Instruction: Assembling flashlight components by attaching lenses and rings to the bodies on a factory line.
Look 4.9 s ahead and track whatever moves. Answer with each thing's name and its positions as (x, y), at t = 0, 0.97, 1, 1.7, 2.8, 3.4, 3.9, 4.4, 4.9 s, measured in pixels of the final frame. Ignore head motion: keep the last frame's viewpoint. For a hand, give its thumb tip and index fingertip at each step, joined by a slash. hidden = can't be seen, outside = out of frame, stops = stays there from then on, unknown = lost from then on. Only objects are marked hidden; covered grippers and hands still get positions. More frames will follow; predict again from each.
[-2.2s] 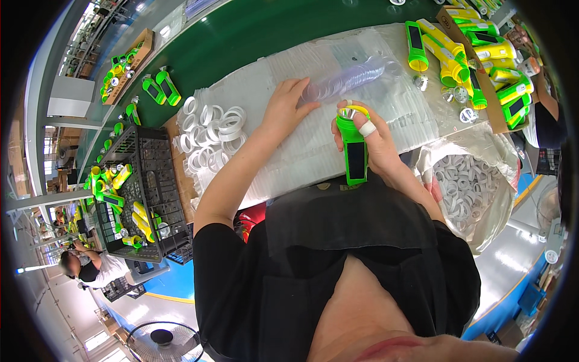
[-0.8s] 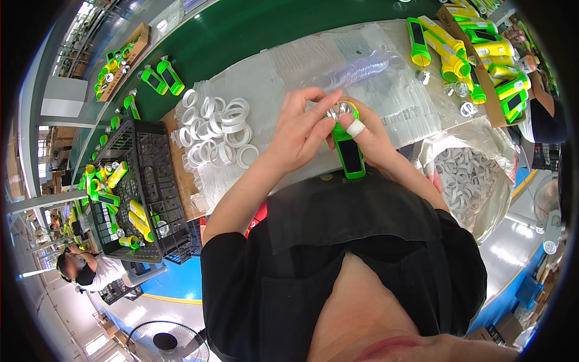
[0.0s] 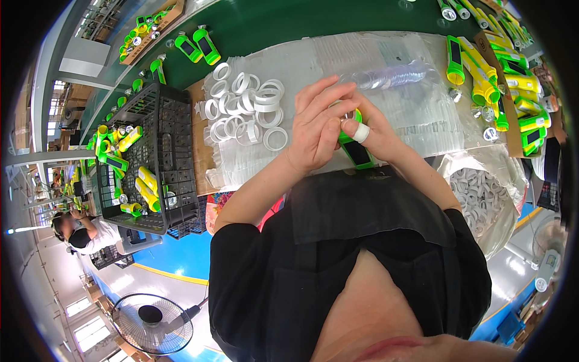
green and yellow flashlight: (356, 143) (369, 96) (368, 96) (367, 96) (373, 103) (380, 107) (380, 105) (380, 104) (370, 45)
white plastic ring: (271, 91) (303, 63) (305, 61) (342, 48) (373, 75) (391, 78) (392, 71) (394, 72) (393, 33)
white plastic ring: hidden (307, 121) (311, 124) (328, 111) stops
clear plastic lens: hidden (363, 78) (363, 78) (362, 81) (371, 76) (390, 76) (391, 73) (393, 70) hidden
left hand: (337, 119)/(353, 99) (310, 71)/(300, 52) (313, 71)/(301, 52) (344, 69)/(340, 52) (369, 105)/(365, 73) (395, 100)/(385, 76) (397, 96)/(388, 73) (397, 94)/(392, 71) (368, 72)/(362, 45)
right hand: (343, 117)/(332, 98) (355, 85)/(351, 64) (355, 85)/(351, 64) (359, 88)/(351, 66) (377, 92)/(379, 60) (390, 88)/(402, 68) (396, 75)/(411, 60) (388, 74)/(399, 59) (386, 21)/(375, 19)

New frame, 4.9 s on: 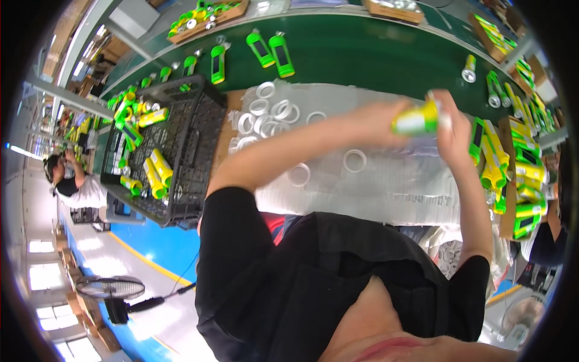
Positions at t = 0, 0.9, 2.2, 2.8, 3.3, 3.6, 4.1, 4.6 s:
green and yellow flashlight: (420, 119) (487, 93) stops
green and yellow flashlight: (281, 56) (394, 107) (415, 203) (412, 205) (397, 204) (416, 172) (402, 165) (409, 170)
white plastic ring: (442, 116) (483, 87) stops
white plastic ring: (355, 161) (355, 161) (355, 161) (355, 161) (355, 161) (355, 161) (395, 126) (410, 145)
clear plastic lens: hidden hidden (383, 140) (386, 135) (407, 142) (423, 148) (404, 144) (410, 146)
left hand: (408, 141)/(410, 114) (392, 151)/(402, 130) (384, 147)/(385, 124) (388, 146)/(391, 125) (388, 176)/(405, 168) (376, 149)/(378, 118) (391, 148)/(400, 123) (401, 166)/(411, 142)
right hand: (441, 103)/(431, 95) (400, 78)/(388, 86) (428, 171)/(409, 158) (421, 173)/(405, 159) (391, 178)/(381, 162) (429, 157)/(413, 132) (395, 147)/(395, 126) (406, 159)/(418, 136)

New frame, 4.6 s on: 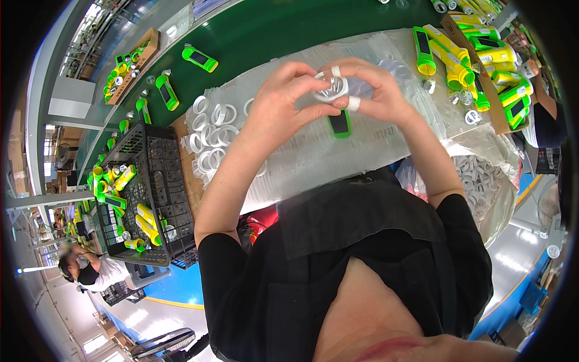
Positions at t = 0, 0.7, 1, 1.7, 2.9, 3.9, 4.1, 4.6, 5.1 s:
green and yellow flashlight: (337, 110) (346, 109) (347, 109) (358, 92) outside stops
green and yellow flashlight: (200, 59) (200, 59) (200, 59) (200, 59) (337, 137) (355, 148) (349, 154) (342, 153) (338, 152)
white plastic ring: (330, 86) (348, 78) (352, 80) (379, 73) outside stops
clear plastic lens: (330, 87) (345, 81) (352, 79) hidden hidden hidden hidden hidden hidden
clear plastic lens: hidden hidden hidden hidden hidden (314, 89) (335, 117) (323, 124) (319, 125)
left hand: (332, 111)/(328, 83) (357, 101)/(345, 77) (361, 102)/(352, 79) (341, 101)/(336, 58) (303, 63)/(325, 59) (319, 101)/(313, 79) (324, 120)/(334, 99) (310, 129)/(326, 103) (311, 131)/(325, 109)
right hand: (335, 102)/(332, 73) (345, 84)/(368, 66) (350, 96)/(358, 69) (363, 69)/(348, 51) (328, 108)/(305, 106) (350, 106)/(332, 105) (336, 116)/(320, 117) (322, 127)/(308, 114) (315, 132)/(303, 122)

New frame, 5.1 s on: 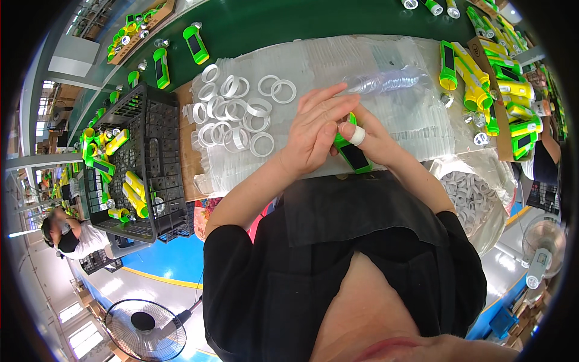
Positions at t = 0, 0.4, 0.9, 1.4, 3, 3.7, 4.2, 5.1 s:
green and yellow flashlight: (354, 147) (351, 140) (348, 127) (354, 115) (376, 111) (363, 109) (347, 105) (440, 110)
white plastic ring: (283, 91) (283, 91) (283, 91) hidden (386, 86) (364, 88) (338, 80) (440, 85)
clear plastic lens: (346, 116) (344, 116) (341, 116) (352, 103) (390, 88) (364, 88) (337, 81) (441, 83)
left hand: (335, 121)/(354, 101) (333, 114)/(347, 95) (354, 115)/(355, 77) (322, 89)/(317, 53) (384, 111)/(379, 87) (375, 108)/(363, 80) (365, 105)/(359, 50) (364, 95)/(353, 53)
right hand: (340, 122)/(326, 110) (337, 111)/(322, 106) (339, 135)/(324, 101) (343, 113)/(340, 84) (396, 101)/(394, 81) (361, 118)/(359, 84) (338, 140)/(324, 111) (423, 131)/(437, 121)

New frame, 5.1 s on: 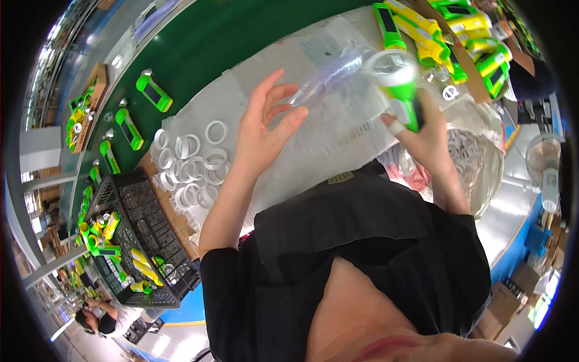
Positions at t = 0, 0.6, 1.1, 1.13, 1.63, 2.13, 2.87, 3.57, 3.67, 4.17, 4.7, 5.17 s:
green and yellow flashlight: (400, 92) (406, 150) (338, 151) (334, 148) (275, 36) outside stops
yellow and green flashlight: (388, 25) (388, 25) (388, 25) (388, 25) (388, 25) (398, 24) (331, 170) (344, 161) (344, 162) (345, 163) (331, 187) (293, 134)
white plastic ring: (391, 67) (403, 129) (321, 141) (316, 139) (243, 26) outside stops
white plastic ring: (216, 132) (216, 132) (216, 132) (216, 132) (216, 132) (216, 132) (216, 132) (216, 132) (216, 132) (216, 132) (216, 132) (229, 125)
clear plastic lens: (391, 65) (404, 130) (322, 136) (317, 134) (241, 27) outside hidden hidden hidden hidden hidden hidden
clear plastic lens: hidden hidden hidden hidden hidden hidden hidden hidden hidden (295, 94) (315, 153) (286, 107)
left hand: (310, 114)/(284, 70) (353, 155)/(342, 108) (349, 151)/(337, 99) (346, 148)/(335, 103) (271, 20)/(250, 10) (339, 23)/(330, 15) (304, 133)/(307, 113) (305, 105)/(288, 82) (305, 105)/(289, 82) (302, 104)/(291, 82) (305, 162)/(318, 137) (245, 111)/(221, 86)
right hand: (387, 121)/(401, 103) (390, 169)/(406, 154) (336, 159)/(341, 129) (333, 160)/(336, 132) (387, 65)/(372, 37) (403, 36)/(389, 15) (292, 147)/(283, 110) (335, 118)/(317, 111) (334, 119)/(317, 112) (338, 122)/(319, 115) (308, 161)/(296, 152) (282, 119)/(268, 97)

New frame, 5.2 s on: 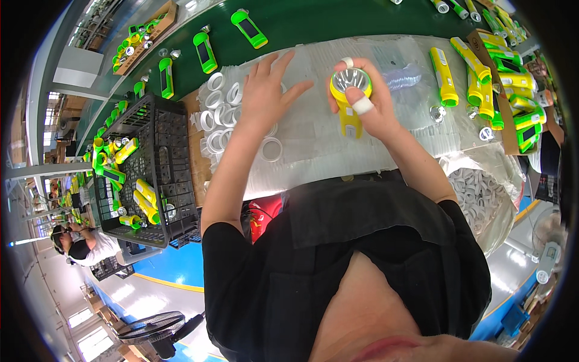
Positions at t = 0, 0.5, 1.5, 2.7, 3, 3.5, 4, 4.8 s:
yellow and green flashlight: (350, 104) (344, 106) (357, 111) (345, 35) outside outside hidden hidden
green and yellow flashlight: (249, 29) (249, 29) (249, 29) (249, 29) (249, 29) (322, 25) (366, 134) (397, 146)
white plastic ring: (297, 81) (326, 69) (363, 81) (362, 26) outside outside hidden hidden
clear plastic lens: (350, 81) (341, 81) (363, 81) hidden hidden hidden hidden hidden
left hand: (305, 80)/(291, 51) (333, 86)/(327, 59) (370, 107)/(359, 82) (340, 54)/(335, 29) (275, 12)/(242, 2) outside/(284, 5) (359, 91)/(365, 64) (354, 96)/(348, 70)
right hand: (344, 88)/(337, 67) (328, 88)/(325, 69) (376, 93)/(374, 78) (354, 18)/(352, 13) outside (305, 7)/(302, 17) (355, 99)/(340, 93) (400, 105)/(377, 96)

